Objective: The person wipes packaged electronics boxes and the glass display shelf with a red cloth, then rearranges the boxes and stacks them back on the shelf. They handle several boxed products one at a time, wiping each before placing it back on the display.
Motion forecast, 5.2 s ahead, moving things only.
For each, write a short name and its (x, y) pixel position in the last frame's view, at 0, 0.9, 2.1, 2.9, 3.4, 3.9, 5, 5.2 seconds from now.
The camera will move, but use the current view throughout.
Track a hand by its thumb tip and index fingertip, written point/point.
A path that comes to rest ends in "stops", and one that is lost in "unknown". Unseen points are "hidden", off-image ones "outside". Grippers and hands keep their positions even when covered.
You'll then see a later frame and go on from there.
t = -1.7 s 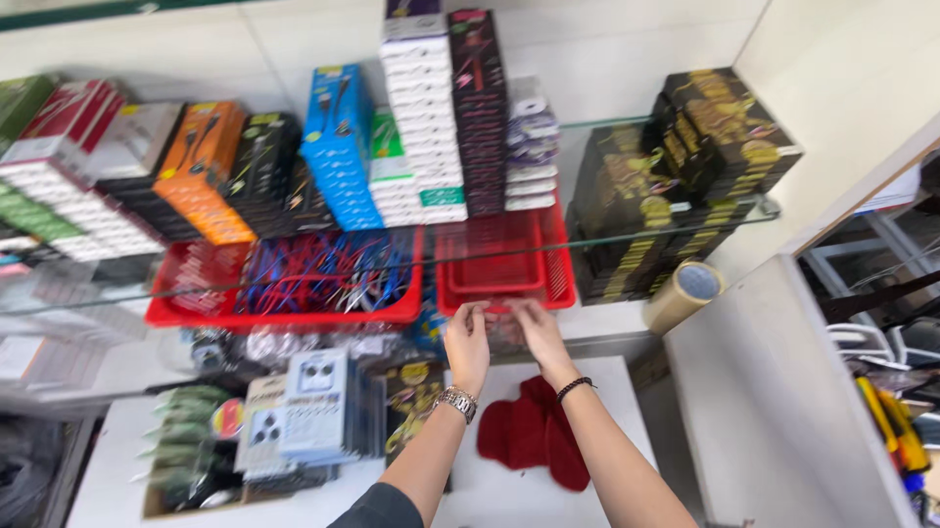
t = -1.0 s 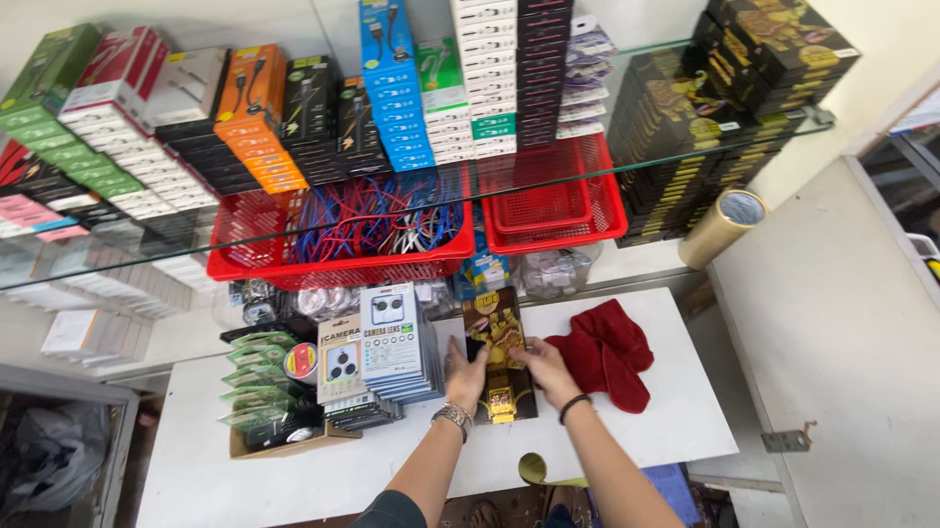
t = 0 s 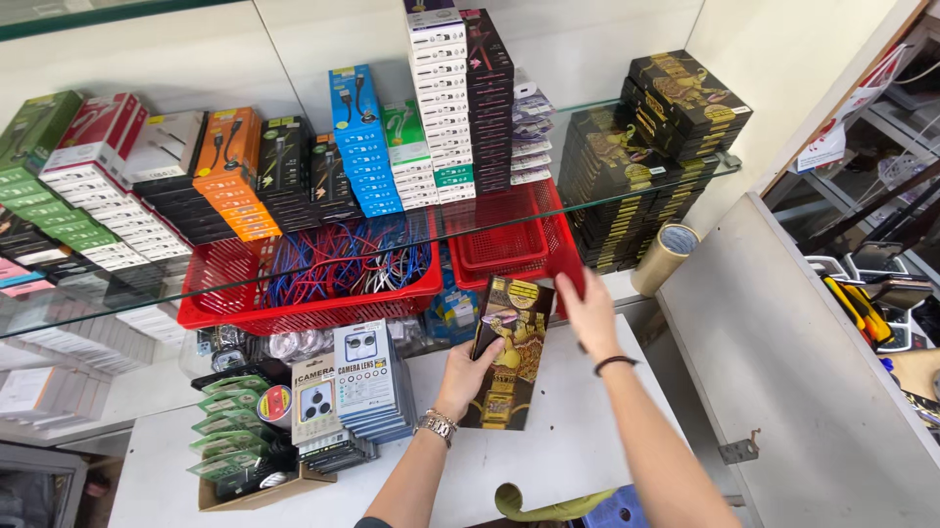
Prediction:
red cloth: (566, 271) (528, 310) (549, 386) (561, 372) stops
flat black and gold box: (510, 352) (479, 312) (480, 277) (704, 99) (692, 88) (687, 78) stops
white and blue camera lens box: (364, 367) (364, 367) (364, 367) (364, 367) (364, 367) (364, 367) (382, 327) (415, 315)
left hand: (504, 340)/(505, 348) (467, 303)/(476, 311) (455, 278)/(463, 270) (680, 169)/(669, 145) (671, 162)/(661, 130) (535, 224)/(541, 213) (381, 313)/(313, 297) (403, 302)/(411, 289)
right hand: (551, 276)/(561, 268) (517, 307)/(524, 290) (548, 346)/(551, 335) (714, 141)/(714, 140) (694, 125)/(723, 129) (572, 199)/(577, 188) (413, 324)/(414, 311) (461, 306)/(453, 297)

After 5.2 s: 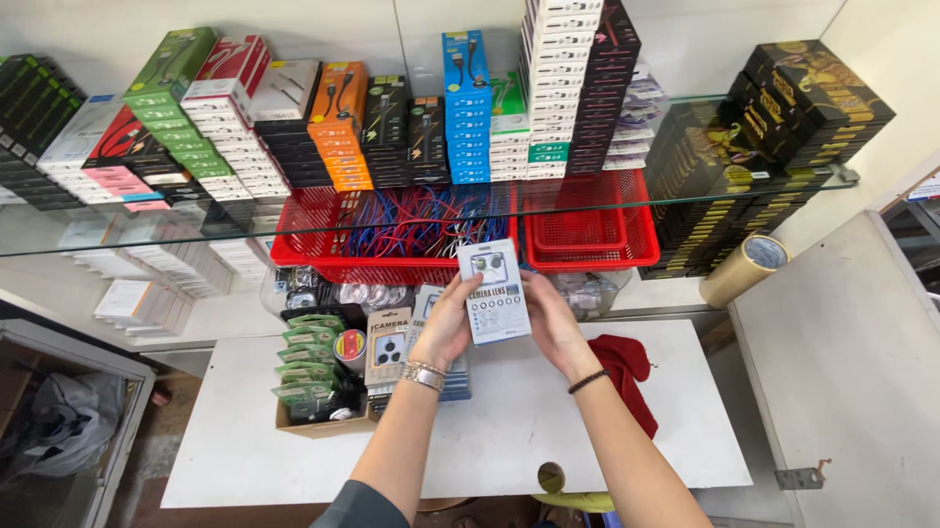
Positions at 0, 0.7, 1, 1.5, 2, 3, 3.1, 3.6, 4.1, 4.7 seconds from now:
red cloth: (624, 374) (585, 265) (595, 244) (606, 225) (676, 244) (586, 381) (589, 381) (589, 381) (579, 379) (572, 280)
white and blue camera lens box: (493, 290) (567, 304) (585, 266) (582, 273) (624, 256) (610, 232) (610, 237) (668, 182) stops
white and blue camera lens box: (429, 308) (429, 308) (429, 308) (429, 308) (429, 308) (429, 308) (429, 308) (429, 308) (428, 306) (504, 297)
left hand: (478, 277)/(485, 265) (543, 262)/(565, 261) (583, 276)/(569, 252) (560, 248)/(557, 235) (596, 237)/(600, 224) (577, 214)/(580, 203) (578, 221)/(582, 211) (514, 255)/(490, 230) (446, 309)/(397, 302) (524, 247)/(556, 249)
right hand: (531, 289)/(523, 280) (570, 272)/(588, 246) (592, 234)/(599, 227) (609, 218)/(586, 219) (693, 248)/(668, 232) (581, 349)/(597, 330) (618, 308)/(615, 291) (672, 194)/(686, 186) (549, 382)/(563, 336) (546, 295)/(559, 252)

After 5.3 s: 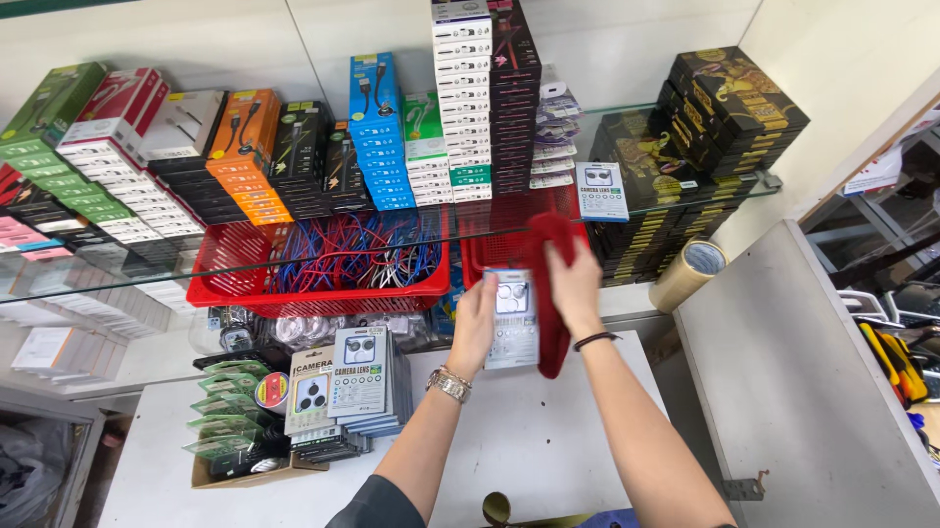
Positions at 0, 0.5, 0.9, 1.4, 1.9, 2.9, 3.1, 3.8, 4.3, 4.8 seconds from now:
red cloth: (551, 286) (563, 308) (527, 292) (555, 338) (550, 403) (550, 403) (550, 403) (550, 358) (557, 306) (544, 317)
white and blue camera lens box: (510, 317) (517, 301) (517, 255) (512, 279) (567, 254) (606, 185) stops
white and blue camera lens box: (360, 370) (360, 370) (360, 370) (360, 370) (360, 370) (371, 359) (385, 355) (468, 322) (516, 328) (512, 309)
left hand: (493, 275)/(507, 288) (505, 258)/(509, 260) (494, 254)/(505, 255) (473, 251)/(486, 249) (538, 216)/(544, 225) (337, 287)/(346, 282) (333, 293)/(333, 285) (457, 281)/(476, 283) (502, 285)/(512, 284) (499, 264)/(484, 261)
right hand: (547, 243)/(556, 233) (552, 281)/(556, 260) (532, 294)/(541, 267) (537, 324)/(536, 312) (583, 281)/(594, 252) (382, 365)/(409, 339) (400, 359)/(415, 336) (550, 352)/(564, 327) (563, 275)/(561, 266) (536, 304)/(520, 303)

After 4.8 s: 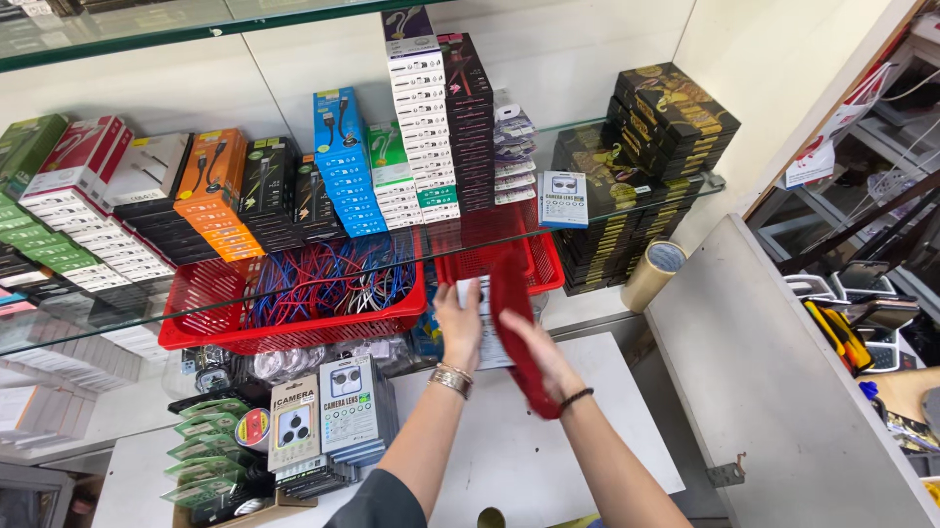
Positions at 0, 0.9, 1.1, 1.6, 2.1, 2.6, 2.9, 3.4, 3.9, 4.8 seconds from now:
red cloth: (517, 326) (522, 402) (522, 402) (522, 402) (528, 418) (440, 372) (433, 338) (463, 312) (499, 281) (513, 397)
white and blue camera lens box: (486, 321) (567, 199) (563, 205) (569, 193) stops
white and blue camera lens box: (348, 400) (348, 400) (348, 400) (348, 400) (349, 389) (353, 352) (386, 314) (425, 306) (454, 288) (541, 244)
left hand: (471, 280)/(457, 279) (524, 206)/(516, 204) (535, 206)/(528, 206) (545, 214)/(527, 198) (375, 329)/(351, 323) (392, 345)/(336, 319) (396, 307)/(372, 291) (439, 292)/(453, 285) (461, 298)/(463, 286) (523, 218)/(527, 220)
right hand: (508, 315)/(494, 315) (574, 219)/(593, 196) (574, 211)/(600, 194) (584, 199)/(601, 179) (510, 434)/(505, 379) (443, 347)/(440, 321) (424, 312)/(437, 287) (455, 285)/(469, 260) (498, 245)/(490, 247) (557, 273)/(564, 239)

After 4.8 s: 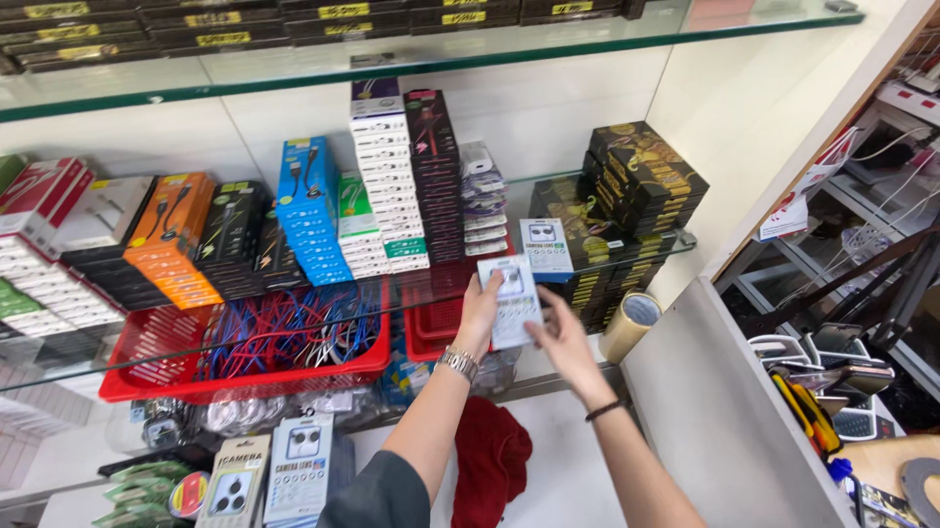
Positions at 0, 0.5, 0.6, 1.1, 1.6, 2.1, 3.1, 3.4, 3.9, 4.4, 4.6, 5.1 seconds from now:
red cloth: (489, 458) (489, 458) (489, 458) (489, 458) (489, 458) (489, 458) (385, 418) (435, 382) (455, 356) (429, 344) (434, 352) (437, 413)
white and blue camera lens box: (510, 301) (545, 262) (546, 260) (553, 230) (550, 242) stops
white and blue camera lens box: (300, 466) (300, 466) (300, 466) (300, 466) (300, 466) (300, 466) (358, 398) (391, 395) (389, 375) (391, 389) (389, 355) (375, 332)
left hand: (497, 269)/(502, 270) (533, 247)/(523, 247) (536, 252)/(521, 232) (538, 256)/(520, 214) (534, 258)/(519, 244) (397, 346)/(394, 344) (357, 362)/(380, 357) (371, 366)/(388, 354) (358, 352)/(368, 342) (394, 352)/(403, 343) (401, 361)/(401, 348) (351, 316)/(360, 305)
right hand: (529, 325)/(538, 291) (548, 260)/(552, 257) (549, 261)/(550, 247) (556, 263)/(565, 233) (561, 270)/(559, 255) (496, 347)/(512, 324) (365, 423)/(383, 372) (421, 355)/(432, 335) (462, 317)/(468, 302) (437, 302)/(429, 303) (442, 314)/(441, 307) (447, 364)/(454, 345)

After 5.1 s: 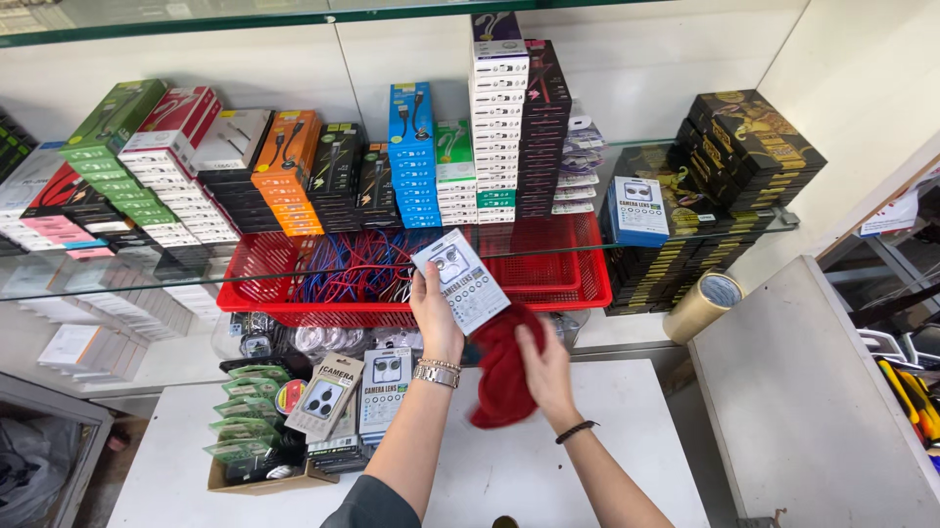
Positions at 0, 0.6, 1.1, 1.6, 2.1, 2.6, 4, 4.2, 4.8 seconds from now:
red cloth: (507, 367) (554, 411) (554, 411) (550, 410) (515, 381) (464, 349) (536, 404) (553, 424) (553, 424)
white and blue camera lens box: (460, 280) (542, 294) (632, 209) (640, 200) (640, 200) (640, 200) (640, 200) (640, 200) hidden
white and blue camera lens box: (385, 389) (385, 389) (385, 389) (385, 389) (392, 387) (423, 334) (501, 303) (527, 303) (647, 203)
left hand: (434, 265)/(441, 256) (521, 267)/(523, 260) (624, 227)/(606, 208) (485, 295)/(490, 288) (395, 369)/(370, 354) (418, 320)/(415, 312) (481, 266)/(478, 260) (506, 268)/(509, 268) (604, 212)/(586, 205)
right hand: (523, 320)/(528, 305) (565, 361)/(567, 349) (632, 225)/(659, 206) (520, 405)/(535, 356) (516, 373)/(518, 358) (466, 359)/(480, 320) (530, 386)/(538, 371) (558, 359)/(560, 347) (646, 219)/(676, 199)

